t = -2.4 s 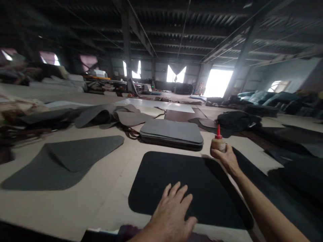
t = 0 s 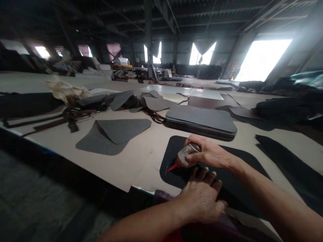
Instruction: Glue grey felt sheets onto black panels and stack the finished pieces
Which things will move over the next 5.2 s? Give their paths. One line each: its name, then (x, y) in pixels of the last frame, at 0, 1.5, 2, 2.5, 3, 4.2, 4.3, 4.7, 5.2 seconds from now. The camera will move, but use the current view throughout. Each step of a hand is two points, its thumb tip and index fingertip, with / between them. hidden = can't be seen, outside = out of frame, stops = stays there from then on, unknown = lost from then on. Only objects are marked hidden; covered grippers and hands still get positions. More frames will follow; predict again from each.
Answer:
glue bottle with red nozzle: (186, 156) (275, 150) (316, 178) outside (306, 176) (257, 198) (244, 192) (206, 173) (217, 174)
left hand: (232, 204)/(222, 183) (226, 201)/(223, 182) (223, 200)/(221, 181) unknown
right hand: (190, 156)/(188, 148) (277, 149)/(278, 145) (316, 179)/(321, 173) outside (302, 175)/(310, 171) (266, 202)/(264, 190) (252, 196)/(250, 184) (208, 177)/(208, 166) (222, 179)/(219, 168)

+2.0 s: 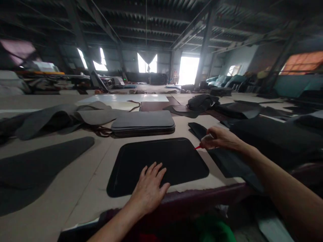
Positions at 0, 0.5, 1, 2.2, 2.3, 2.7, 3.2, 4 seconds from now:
glue bottle with red nozzle: (207, 141) (230, 169) (204, 142) (180, 170) (172, 171) (145, 170) (153, 167) (175, 142)
right hand: (207, 142)/(209, 137) (229, 172)/(231, 162) (203, 142)/(206, 138) (184, 170)/(183, 162) (176, 171)/(176, 162) (147, 173)/(147, 163) (157, 168)/(154, 160) (180, 140)/(179, 141)

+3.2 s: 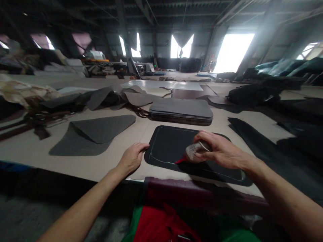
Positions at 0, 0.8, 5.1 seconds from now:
glue bottle with red nozzle: (195, 153) (219, 134) (255, 117)
left hand: (142, 151)/(149, 148) (142, 150)/(147, 148) outside/(222, 175)
right hand: (199, 155)/(196, 147) (228, 132)/(224, 133) (288, 144)/(290, 132)

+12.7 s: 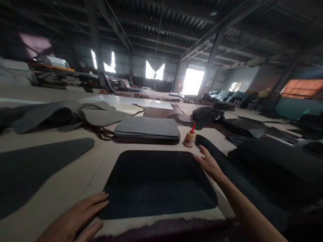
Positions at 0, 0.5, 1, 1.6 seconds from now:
glue bottle with red nozzle: (190, 138) (189, 144) (186, 154) (144, 190)

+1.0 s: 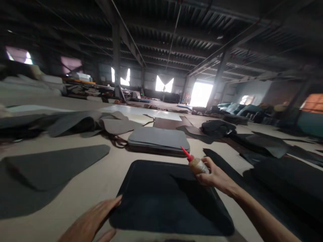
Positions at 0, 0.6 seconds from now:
glue bottle with red nozzle: (199, 167) (159, 201)
right hand: (199, 175)/(199, 162) (160, 206)/(160, 193)

